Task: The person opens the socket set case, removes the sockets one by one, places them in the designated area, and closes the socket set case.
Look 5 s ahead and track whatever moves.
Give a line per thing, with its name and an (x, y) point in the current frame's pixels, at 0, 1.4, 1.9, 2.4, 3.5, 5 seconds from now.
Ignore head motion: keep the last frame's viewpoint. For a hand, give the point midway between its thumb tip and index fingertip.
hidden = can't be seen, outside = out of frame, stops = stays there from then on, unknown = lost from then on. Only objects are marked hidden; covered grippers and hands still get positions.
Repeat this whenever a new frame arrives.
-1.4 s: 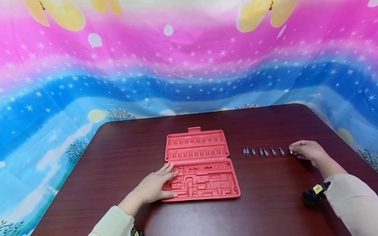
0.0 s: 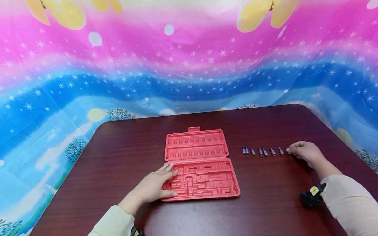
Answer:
red plastic socket set case: (200, 165) (200, 165) (200, 165) (199, 165) (196, 168) (195, 173)
right hand: (289, 149) (255, 137) (231, 135) (223, 132) (229, 143) (220, 182)

